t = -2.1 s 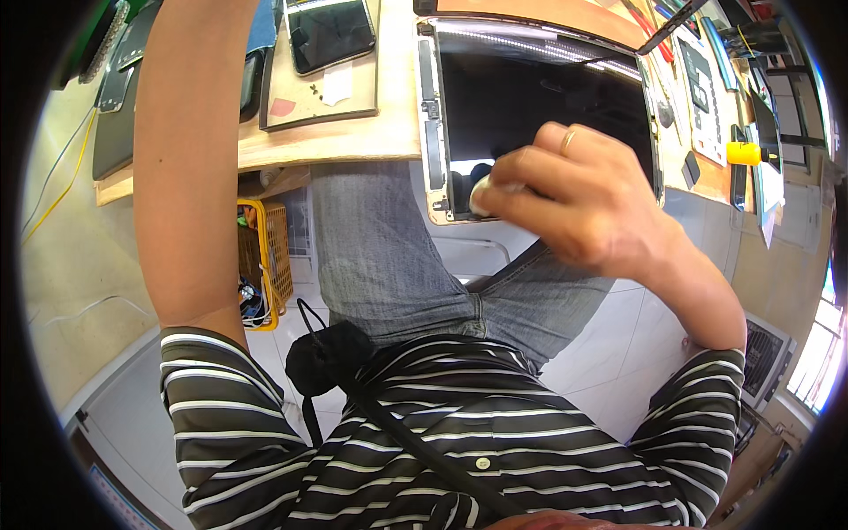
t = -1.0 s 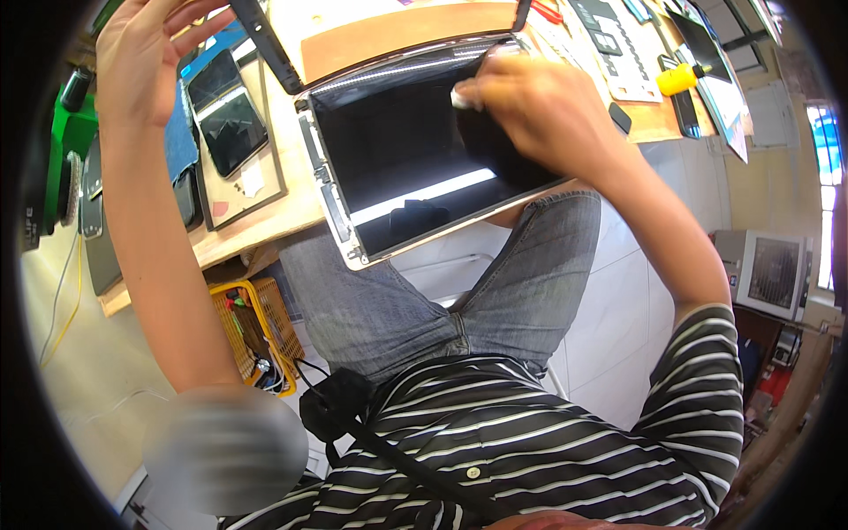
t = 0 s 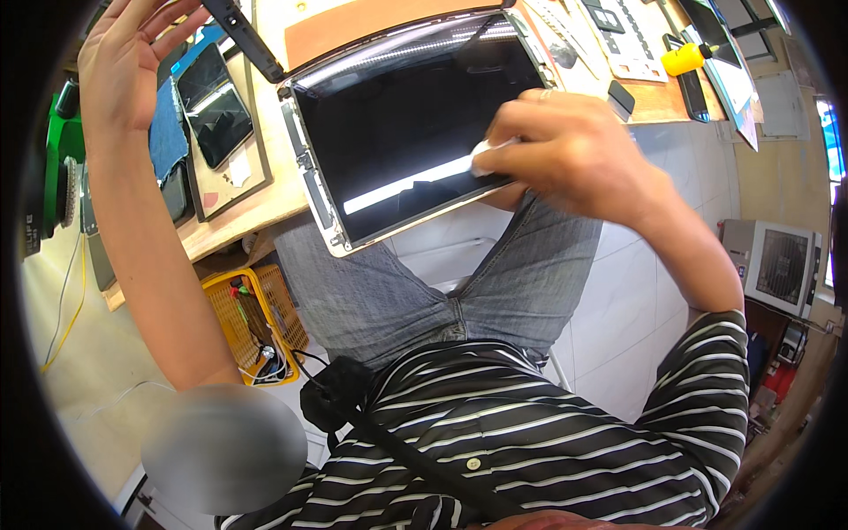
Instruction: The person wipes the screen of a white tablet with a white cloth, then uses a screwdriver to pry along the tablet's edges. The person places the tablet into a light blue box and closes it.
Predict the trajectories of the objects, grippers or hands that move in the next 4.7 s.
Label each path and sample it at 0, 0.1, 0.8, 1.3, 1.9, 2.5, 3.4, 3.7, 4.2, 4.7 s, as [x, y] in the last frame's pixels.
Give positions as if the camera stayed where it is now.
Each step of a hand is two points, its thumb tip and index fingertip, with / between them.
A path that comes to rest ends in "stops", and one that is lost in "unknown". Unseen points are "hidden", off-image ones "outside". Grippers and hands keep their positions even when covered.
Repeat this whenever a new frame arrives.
small white cloth: [482, 158] [439, 173] [492, 95] [523, 108] [543, 110] [493, 140] [535, 157] [614, 141] [630, 130] [642, 92]
white-framed tablet glass panel: [378, 13] [378, 11] outside [381, 0] [388, 3] [378, 15] [378, 15] [378, 3] outside outside
left hand: outside outside outside outside outside outside [137, 6]/outside [138, 7]/outside [101, 51]/[133, 14] unknown
right hand: [515, 166]/[492, 160] [475, 186]/[452, 180] [522, 101]/[501, 95] [555, 116]/[529, 107] [562, 117]/[544, 107] [533, 143]/[507, 138] [571, 169]/[544, 159] [636, 149]/[620, 139] [654, 146]/[633, 124] [668, 105]/[644, 81]

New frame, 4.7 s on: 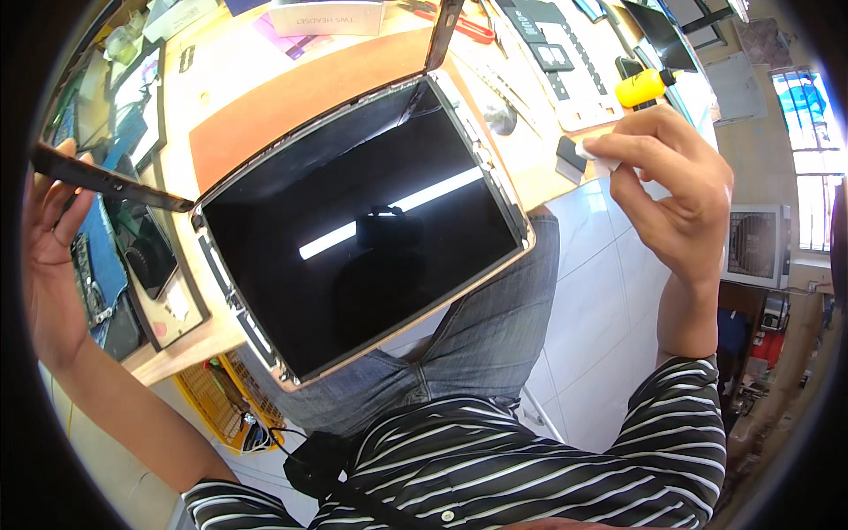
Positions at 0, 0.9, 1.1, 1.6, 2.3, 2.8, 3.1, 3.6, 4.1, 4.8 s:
small white cloth: [594, 154] [494, 193] [512, 193] [433, 191] [402, 184] [310, 193] [241, 224] [244, 228] [292, 295] [246, 243]
white-framed tablet glass panel: [267, 59] [284, 86] [280, 84] [280, 95] [274, 142] [235, 161] [209, 153] [190, 194] [221, 198] [207, 183]
right hand: [624, 163]/[596, 143] [517, 196]/[503, 188] [534, 193]/[521, 182] [470, 210]/[436, 200] [434, 193]/[408, 183] [354, 189]/[312, 190] [273, 223]/[252, 219] [275, 232]/[253, 227] [343, 290]/[296, 303] [278, 235]/[250, 239]

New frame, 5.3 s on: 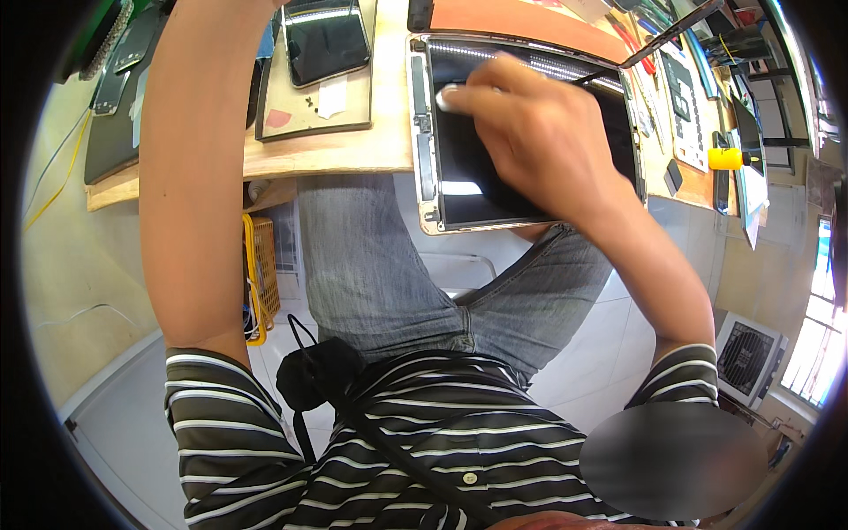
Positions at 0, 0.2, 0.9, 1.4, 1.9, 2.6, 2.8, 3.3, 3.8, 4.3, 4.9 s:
small white cloth: [447, 98] [453, 53] [447, 52] [493, 51] [472, 49] [452, 168] [473, 182] [464, 192] [515, 180] [558, 160] [517, 309]
white-framed tablet glass panel: [550, 19] [559, 11] [548, 11] [540, 12] [547, 16] [578, 49] [591, 56] [591, 55] [622, 65] [590, 87] [541, 122]
right hand: [481, 111]/[457, 101] [484, 67]/[469, 58] [479, 69]/[475, 64] [521, 63]/[504, 50] [501, 59]/[491, 51] [501, 187]/[467, 175] [508, 216]/[480, 202] [507, 214]/[482, 203] [544, 201]/[525, 192] [581, 185]/[562, 170] [530, 302]/[520, 277]

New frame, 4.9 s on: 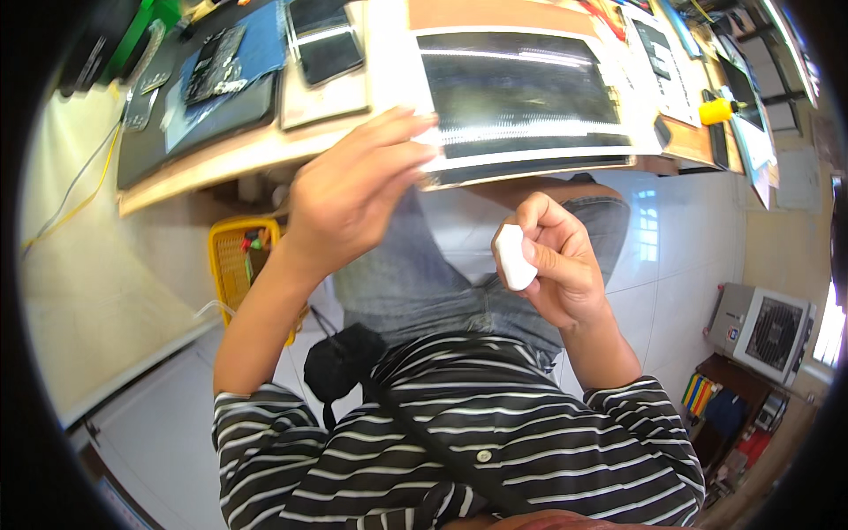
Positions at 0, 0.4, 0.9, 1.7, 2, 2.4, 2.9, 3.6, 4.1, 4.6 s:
small white cloth: [514, 257] [309, 242] [286, 183] [293, 194] [296, 190] [293, 192] [295, 192] [267, 202] [243, 212] hidden
white-framed tablet glass panel: [514, 93] [504, 89] [504, 89] [504, 89] [504, 89] [504, 89] [504, 89] [504, 89] [504, 89] [531, 104]
left hand: [412, 167]/[422, 148] [366, 367]/[382, 335] [293, 374]/[286, 354] [311, 301]/[307, 278] [312, 306]/[303, 284] [330, 320]/[327, 295] [339, 321]/[333, 301] [197, 261]/[178, 217] [405, 209]/[416, 162] [417, 176]/[437, 149]
right hand: [524, 248]/[513, 228] [315, 231]/[309, 234] [285, 180]/[284, 179] [296, 194]/[291, 191] [300, 192]/[296, 190] [297, 190]/[294, 189] [298, 194]/[294, 193] [285, 196]/[286, 194] [267, 218]/[266, 212] [311, 292]/[297, 283]

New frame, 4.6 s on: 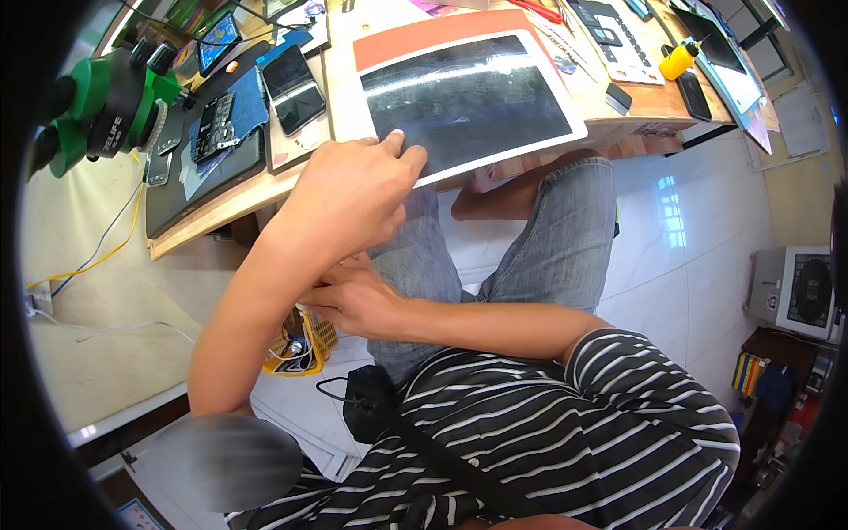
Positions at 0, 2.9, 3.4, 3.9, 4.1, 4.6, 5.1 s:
small white cloth: hidden [407, 143] [417, 172] [403, 138] [401, 78] [457, 135] [479, 148]
white-framed tablet glass panel: [464, 106] hidden hidden [424, 39] [422, 33] [421, 42] [430, 44]
right hand: [316, 310]/[303, 302] [445, 159]/[413, 153] [454, 164]/[428, 169] [439, 144]/[416, 143] [429, 82]/[412, 81] [493, 139]/[466, 136] [516, 157]/[489, 152]

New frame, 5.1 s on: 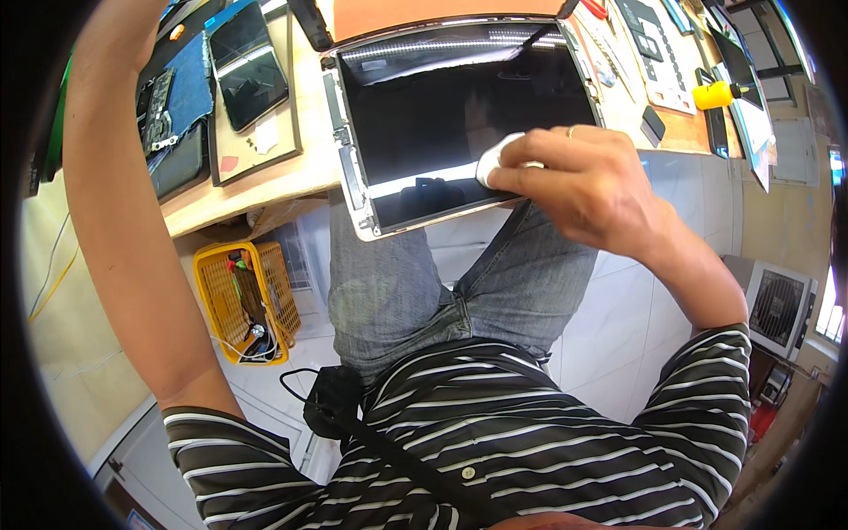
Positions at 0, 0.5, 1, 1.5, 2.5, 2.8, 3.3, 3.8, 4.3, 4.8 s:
small white cloth: [493, 162] [536, 50] [539, 26] [567, 106] [551, 58] [581, 136] [507, 69] [447, 73] [550, 138] outside
white-framed tablet glass panel: [444, 11] outside outside outside [436, 7] [448, 10] [447, 4] [442, 7] [465, 16] [478, 110]
right hand: [536, 179]/[506, 172] [564, 68]/[545, 60] [558, 36]/[540, 31] [591, 126]/[576, 113] [574, 73]/[561, 64] [603, 154]/[587, 142] [542, 86]/[523, 77] [480, 82]/[462, 74] [581, 155]/[566, 145] outside

